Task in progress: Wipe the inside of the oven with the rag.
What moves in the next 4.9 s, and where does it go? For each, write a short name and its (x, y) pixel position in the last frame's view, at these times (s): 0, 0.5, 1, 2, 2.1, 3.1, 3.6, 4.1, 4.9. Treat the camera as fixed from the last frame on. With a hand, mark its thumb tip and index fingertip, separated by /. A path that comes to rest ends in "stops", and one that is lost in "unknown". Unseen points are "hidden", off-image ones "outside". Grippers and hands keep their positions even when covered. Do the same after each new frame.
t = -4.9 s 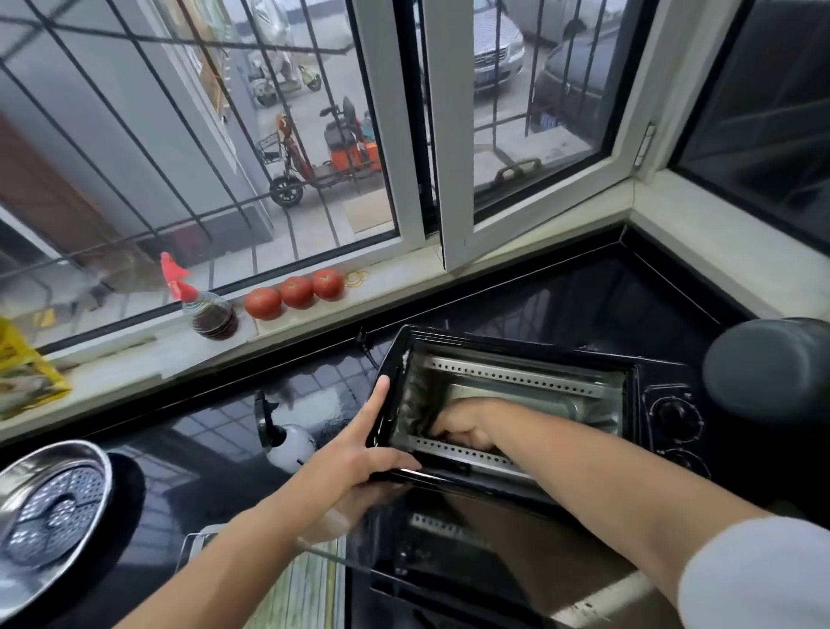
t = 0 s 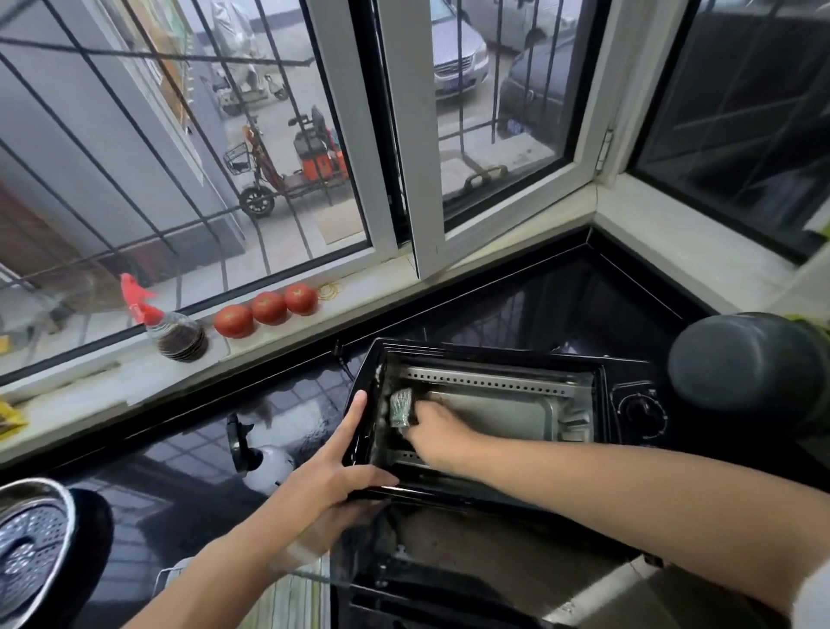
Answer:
black toaster oven: hidden (503, 432) (502, 429) (502, 450) (500, 450) hidden hidden (492, 470) (485, 468)
green patterned rag: (402, 409) (388, 388) (393, 401) (410, 445) (410, 445) (459, 484) (416, 459) (412, 469) (548, 499)
right hand: (403, 428)/(400, 425) (397, 406)/(377, 384) (399, 430)/(390, 390) (401, 453)/(390, 458) (405, 452)/(393, 456) (440, 473)/(467, 468) (410, 462)/(405, 448) (399, 482)/(400, 453) (557, 493)/(556, 481)

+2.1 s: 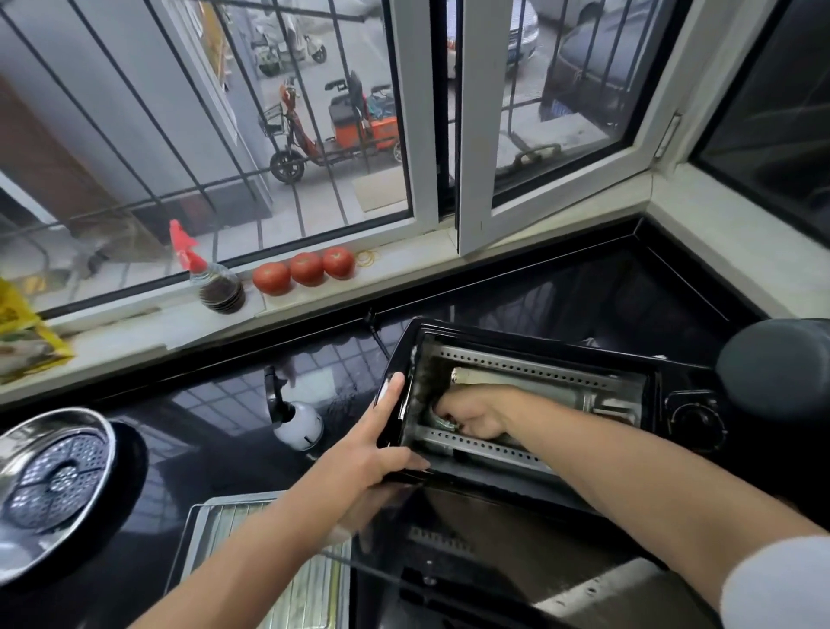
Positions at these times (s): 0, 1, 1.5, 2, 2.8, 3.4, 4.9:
black toaster oven: (545, 428) hidden hidden (531, 447) (525, 444) (512, 436) (491, 421)
green patterned rag: (440, 416) (487, 459) (447, 430) (442, 440) (577, 483) (559, 454) (583, 394)
right hand: (434, 422)/(422, 425) (470, 446)/(496, 444) (442, 432)/(436, 418) (430, 450)/(430, 423) (589, 478)/(586, 467) (598, 462)/(560, 451) (598, 429)/(615, 397)

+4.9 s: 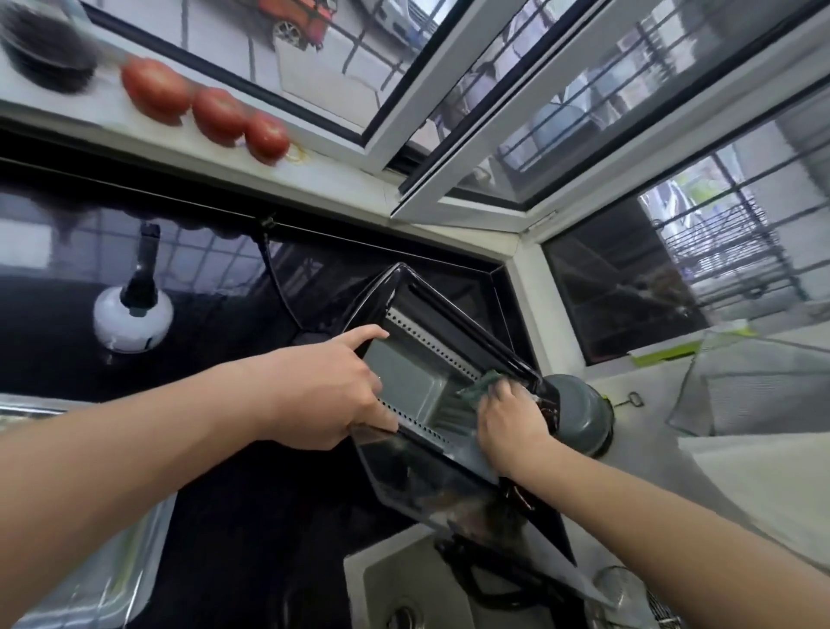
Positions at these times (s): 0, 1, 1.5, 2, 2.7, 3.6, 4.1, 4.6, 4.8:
green patterned rag: (479, 389) (469, 412) (477, 394) (478, 393) hidden hidden (488, 411) (445, 391) (444, 394)
left hand: (364, 417)/(377, 424) (369, 414)/(387, 423) (386, 421)/(399, 427) (379, 421)/(396, 429) (381, 418)/(393, 426) (386, 419)/(390, 425) (371, 425)/(382, 433) stops
right hand: (485, 419)/(498, 398) (485, 445)/(473, 419) (440, 418)/(434, 407) (440, 431)/(440, 407) (428, 423)/(423, 414) (453, 422)/(440, 412) (516, 439)/(517, 430) (462, 425)/(435, 385) (461, 424)/(442, 394)

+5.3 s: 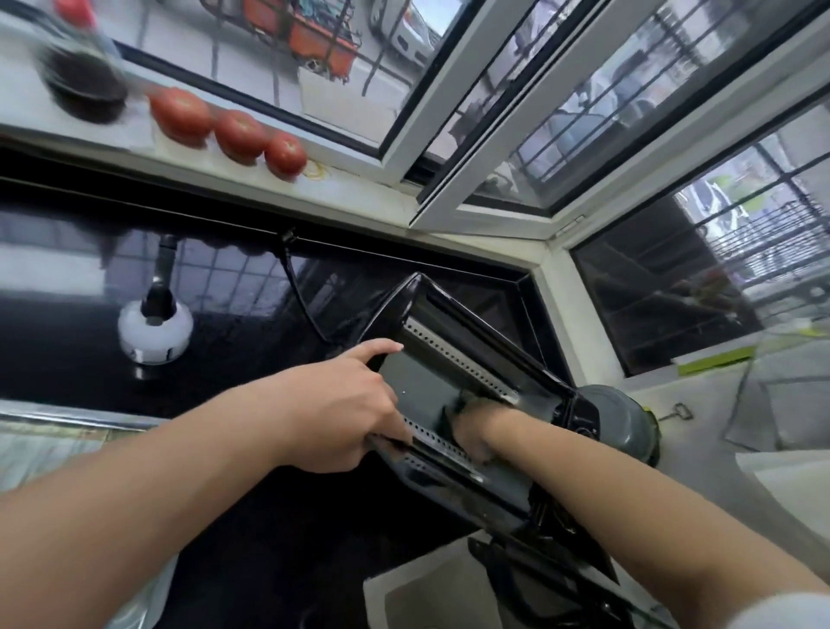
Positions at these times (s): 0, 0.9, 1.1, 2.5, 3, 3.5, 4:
green patterned rag: (456, 409) (519, 442) (520, 452) (490, 451) (459, 421) (510, 443) (454, 422)
left hand: (380, 435)/(404, 441) (380, 432)/(406, 440) (380, 431)/(402, 440) (384, 432)/(395, 438) (400, 437)/(412, 440) (400, 430)/(413, 439) (392, 441)/(401, 446)
right hand: (489, 443)/(480, 429) (533, 466)/(525, 458) (553, 490)/(530, 483) (520, 466)/(526, 467) (503, 450)/(500, 451) (541, 457)/(530, 454) (498, 447)/(489, 439)

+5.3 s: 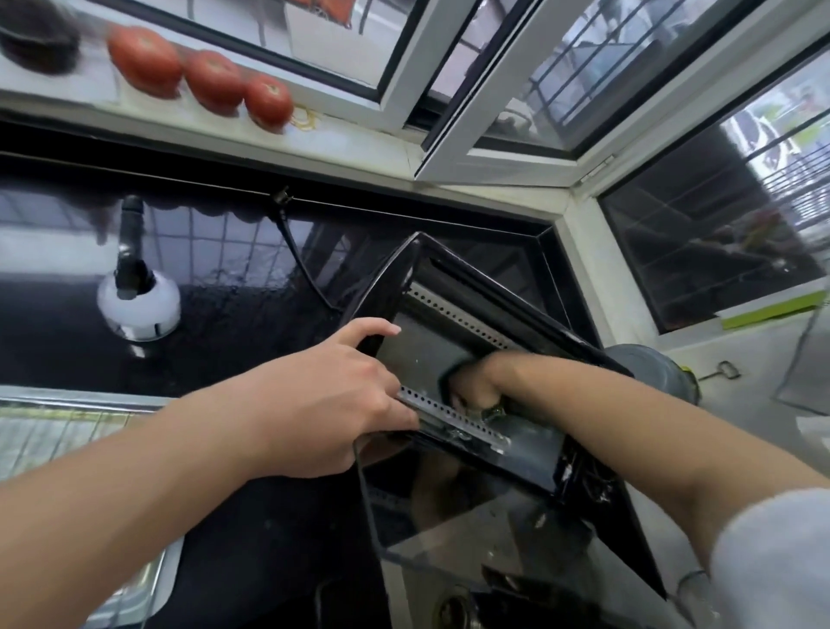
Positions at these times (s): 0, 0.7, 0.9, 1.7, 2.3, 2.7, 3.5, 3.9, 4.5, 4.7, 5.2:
black toaster oven: (480, 389) (483, 394) (482, 400) (486, 403) (489, 402) (488, 389) (489, 406) (495, 406) (498, 425) (495, 428) (491, 361)
green patterned rag: (486, 414) (485, 419) (492, 422) (513, 472) (560, 480) (520, 431) (479, 394) (522, 412) (536, 479) (515, 484) (502, 436)
left hand: (365, 422)/(413, 428) (366, 420)/(408, 431) (357, 429)/(405, 433) (371, 434)/(408, 440) (385, 435)/(412, 443) (399, 437)/(416, 441) (383, 450)/(408, 453) (377, 459)/(417, 452) (365, 479)/(436, 464) (346, 456)/(424, 456) (351, 428)/(418, 426)
right hand: (480, 413)/(466, 408) (466, 404)/(471, 402) (476, 413)/(481, 415) (542, 461)/(531, 461) (577, 462)/(563, 464) (560, 453)/(555, 443) (521, 420)/(518, 419) (552, 464)/(534, 421) (583, 519)/(557, 516) (549, 511)/(515, 485) (503, 474)/(492, 472)

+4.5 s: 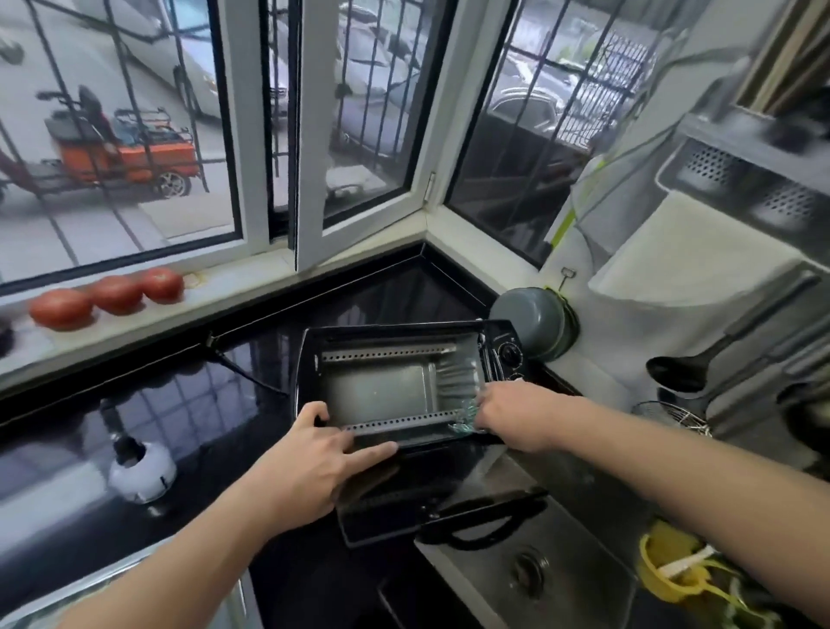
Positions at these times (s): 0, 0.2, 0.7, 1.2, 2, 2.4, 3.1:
black toaster oven: (409, 396) (411, 399) (407, 361) (405, 365) stops
green patterned rag: (467, 416) (460, 429) (448, 406) (437, 411) (435, 466) (426, 472) (319, 625)
left hand: (346, 479)/(386, 443) (326, 472)/(378, 444) (338, 464)/(384, 435) (339, 453)/(381, 431) outside/(261, 614) outside outside
right hand: (506, 421)/(493, 431) (488, 431)/(463, 430) (461, 430)/(457, 435) (452, 435)/(445, 435) (439, 489)/(429, 477) (430, 491)/(415, 481) (335, 628)/(338, 601)

